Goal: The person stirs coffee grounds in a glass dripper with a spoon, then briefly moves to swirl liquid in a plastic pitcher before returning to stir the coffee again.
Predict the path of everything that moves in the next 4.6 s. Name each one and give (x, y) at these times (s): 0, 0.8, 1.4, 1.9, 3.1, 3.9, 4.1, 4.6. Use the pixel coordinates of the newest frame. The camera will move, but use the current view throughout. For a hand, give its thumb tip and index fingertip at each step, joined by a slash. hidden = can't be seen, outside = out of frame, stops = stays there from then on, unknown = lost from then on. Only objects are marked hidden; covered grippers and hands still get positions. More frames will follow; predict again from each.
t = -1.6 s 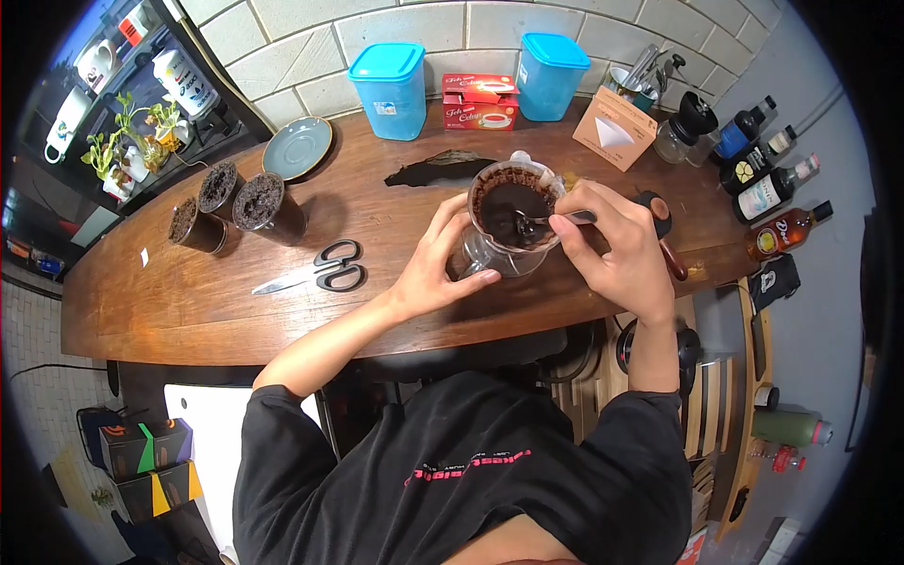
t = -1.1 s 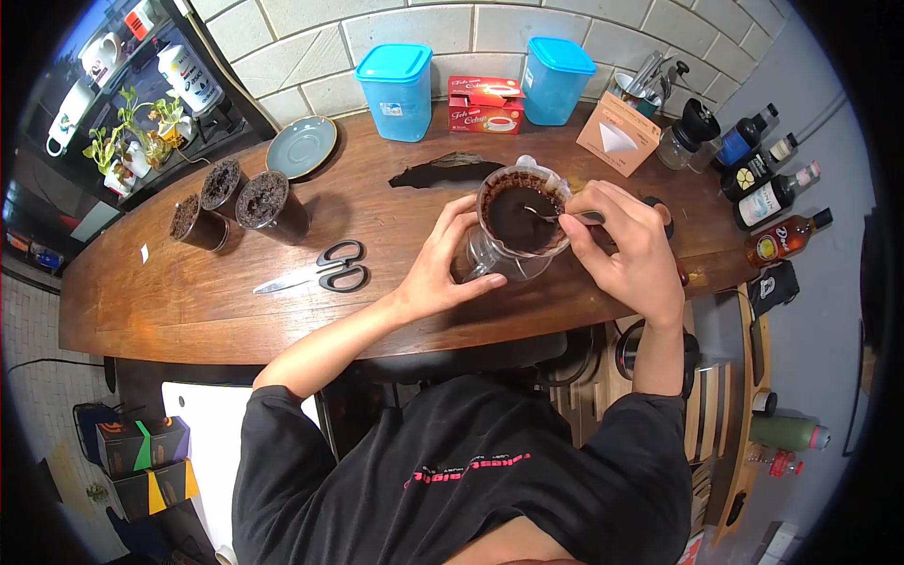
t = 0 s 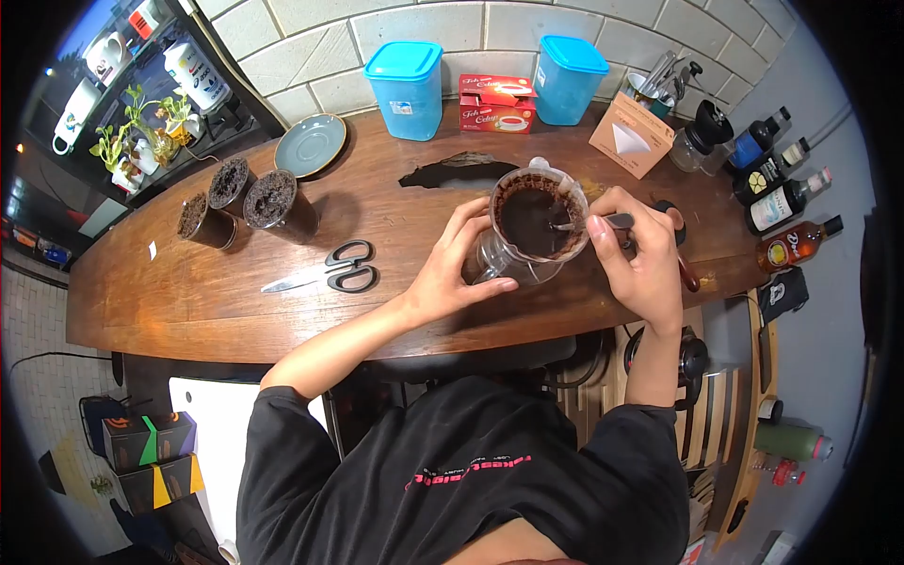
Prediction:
metal spoon: (583, 226) (580, 238) (607, 204) (590, 229) (596, 214) (589, 220) (591, 212) (592, 210)
right hand: (590, 223)/(598, 224) (593, 239)/(599, 235) (620, 209)/(629, 208) (594, 228)/(601, 229) (602, 221)/(615, 211) (607, 208)/(607, 224) (617, 191)/(610, 210) (628, 198)/(623, 212)

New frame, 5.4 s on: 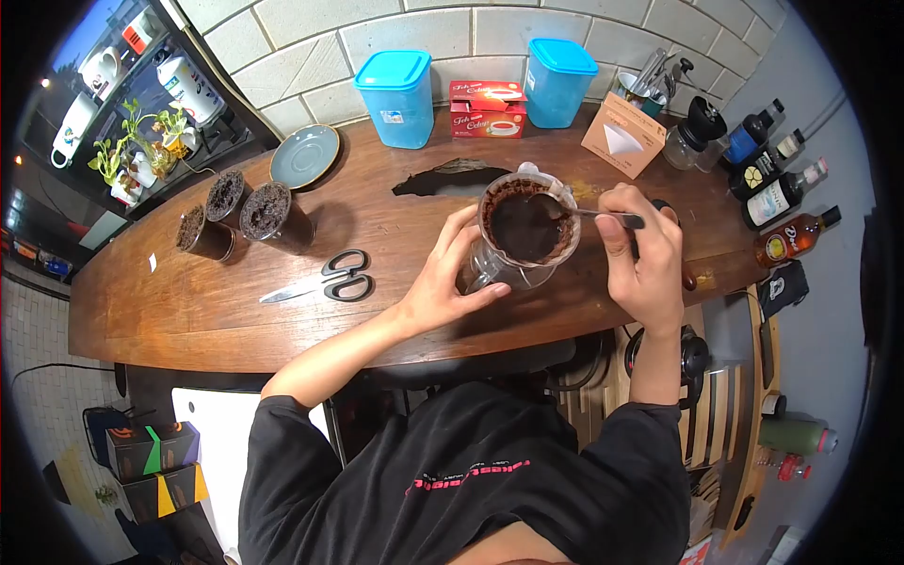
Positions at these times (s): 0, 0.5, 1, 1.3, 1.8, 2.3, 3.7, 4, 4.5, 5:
metal spoon: (588, 213) (574, 226) (578, 212) (584, 222) stops
right hand: (593, 216)/(604, 216) (583, 214)/(588, 224) (617, 184)/(606, 207) (613, 210)/(610, 221) (595, 218)/(601, 224) (655, 225)/(662, 206) outside outside outside (654, 549)/(703, 551)

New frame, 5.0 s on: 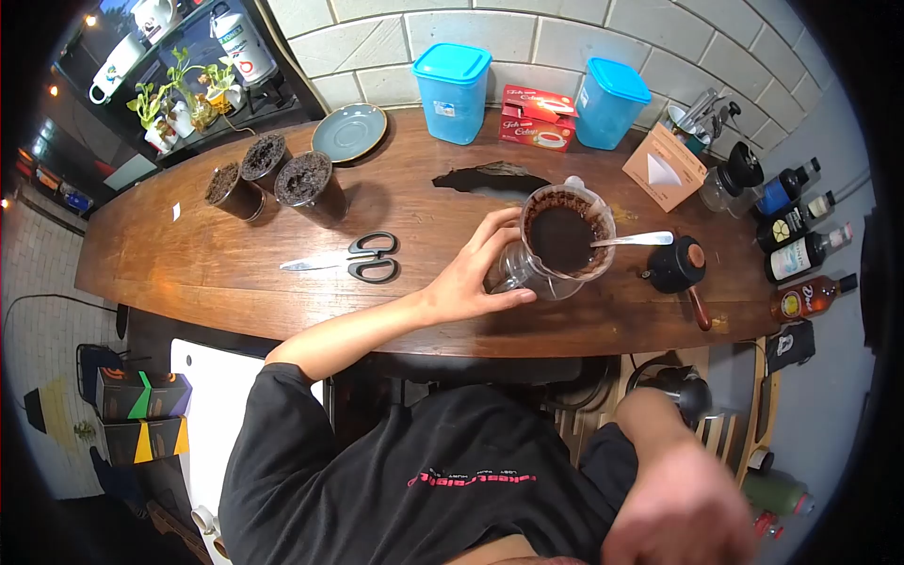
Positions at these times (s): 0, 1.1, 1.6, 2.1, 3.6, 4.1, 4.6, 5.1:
metal spoon: (616, 242) (603, 243) (614, 251) (610, 247) (603, 257) (613, 247) (625, 242) (607, 254)
right hand: outside (628, 237)/(621, 244) (651, 241)/(630, 248) (664, 237)/(641, 242) (620, 255)/(614, 261) (664, 237)/(643, 243) (678, 247)/(656, 248) (631, 253)/(628, 253)

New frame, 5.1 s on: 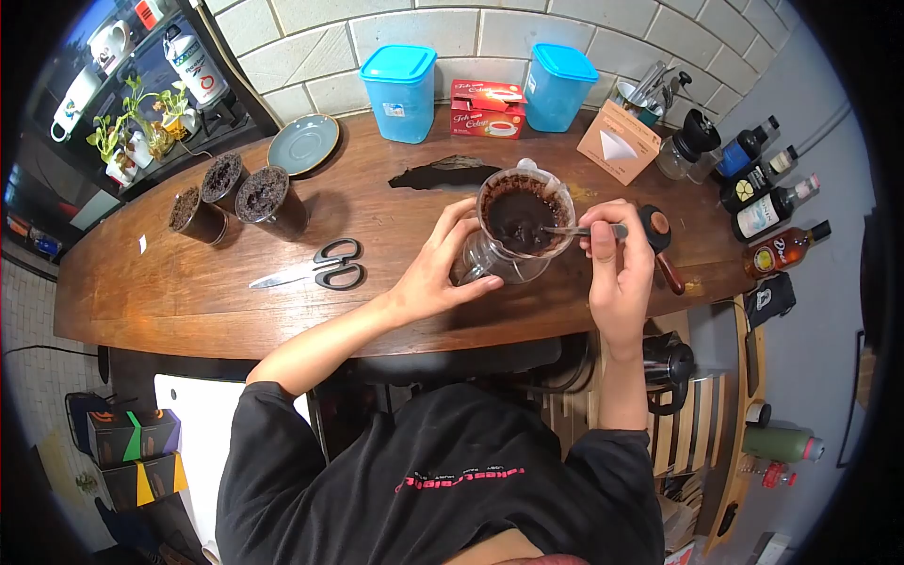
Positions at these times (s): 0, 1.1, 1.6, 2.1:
metal spoon: (568, 230) (567, 223) (569, 234) (511, 269)
glass coffee server with dripper: (517, 229) (515, 226) (507, 239) (436, 291)
left hand: (499, 285)/(490, 223) (507, 281)/(491, 220) (497, 302)/(475, 245) (440, 356)/(403, 303)
right hand: (590, 224)/(587, 225) (496, 287)/(515, 232) (484, 295)/(486, 260) (426, 350)/(421, 326)

